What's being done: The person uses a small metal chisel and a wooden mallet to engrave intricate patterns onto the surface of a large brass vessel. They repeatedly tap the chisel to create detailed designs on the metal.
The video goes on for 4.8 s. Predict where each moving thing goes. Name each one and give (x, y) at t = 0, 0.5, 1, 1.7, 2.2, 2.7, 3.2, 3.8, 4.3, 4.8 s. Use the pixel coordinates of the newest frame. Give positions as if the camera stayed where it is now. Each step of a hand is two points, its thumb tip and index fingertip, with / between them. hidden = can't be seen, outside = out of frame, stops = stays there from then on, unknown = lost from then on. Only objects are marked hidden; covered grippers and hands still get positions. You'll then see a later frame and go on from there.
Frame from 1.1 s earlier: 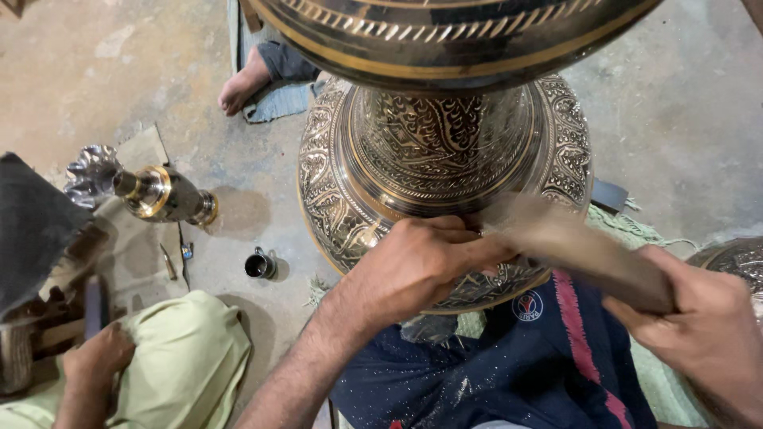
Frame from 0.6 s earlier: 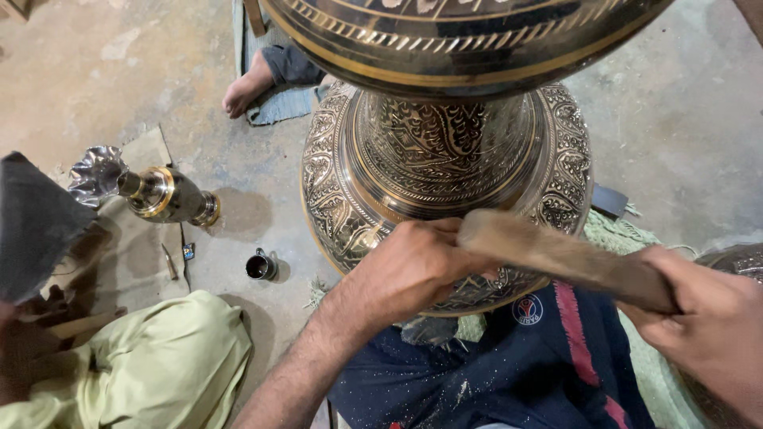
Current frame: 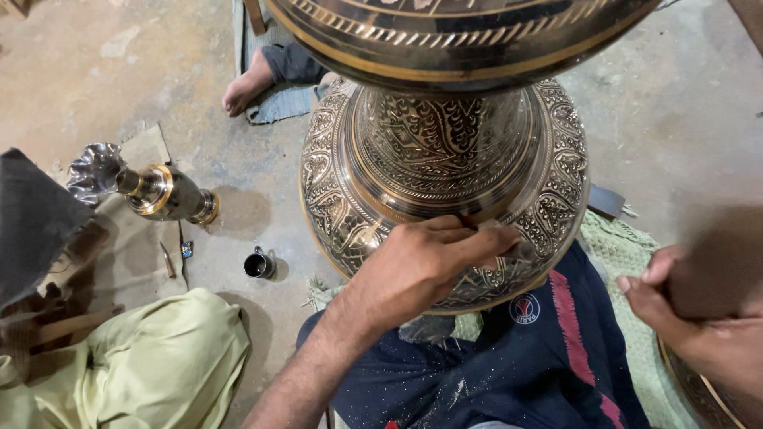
wooden mallet stick: (719, 262) (628, 206) (586, 201) (547, 213) (491, 248) (502, 269) (501, 259) (564, 210) (500, 249) (509, 259)
small metal chisel: (507, 238) (449, 243) (472, 250) (460, 259) hidden hidden hidden (462, 262) hidden hidden
left hand: (476, 259)/(505, 234) (457, 261)/(458, 234) (469, 268)/(468, 231) (455, 271)/(460, 244) (449, 274)/(451, 267) (438, 287)/(438, 279) (442, 282)/(448, 269) (446, 272)/(459, 248) (445, 274)/(446, 266) (435, 275)/(438, 276)
right hand: (623, 283)/(647, 263) (659, 303)/(675, 248) (672, 281)/(678, 213) (637, 266)/(632, 219) (618, 273)/(612, 242) (608, 256)/(603, 239) (618, 254)/(600, 230) (617, 249)/(620, 226) (608, 308)/(609, 257) (609, 290)/(614, 255)

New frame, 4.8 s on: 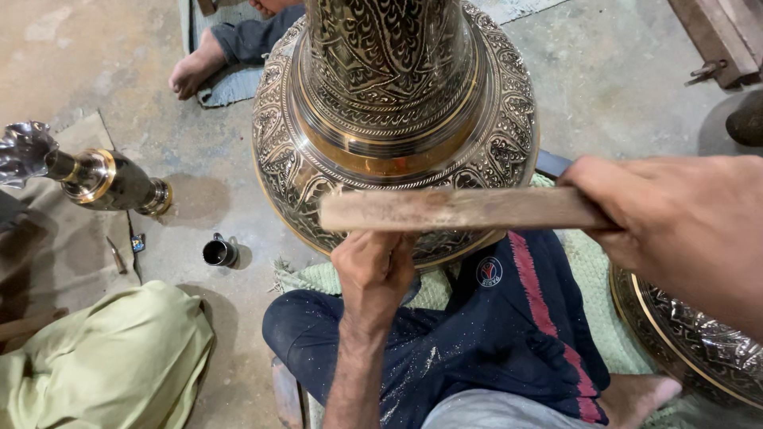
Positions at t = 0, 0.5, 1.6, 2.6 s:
wooden mallet stick: (471, 210) (472, 202) (508, 195) (394, 252)
left hand: (401, 235)/(404, 233) (400, 234)/(407, 228) (390, 237)/(401, 221) (401, 237)/(387, 214)
right hand: (565, 230)/(568, 194) (577, 229)/(573, 205) (562, 211)/(560, 180) (545, 217)/(552, 202)

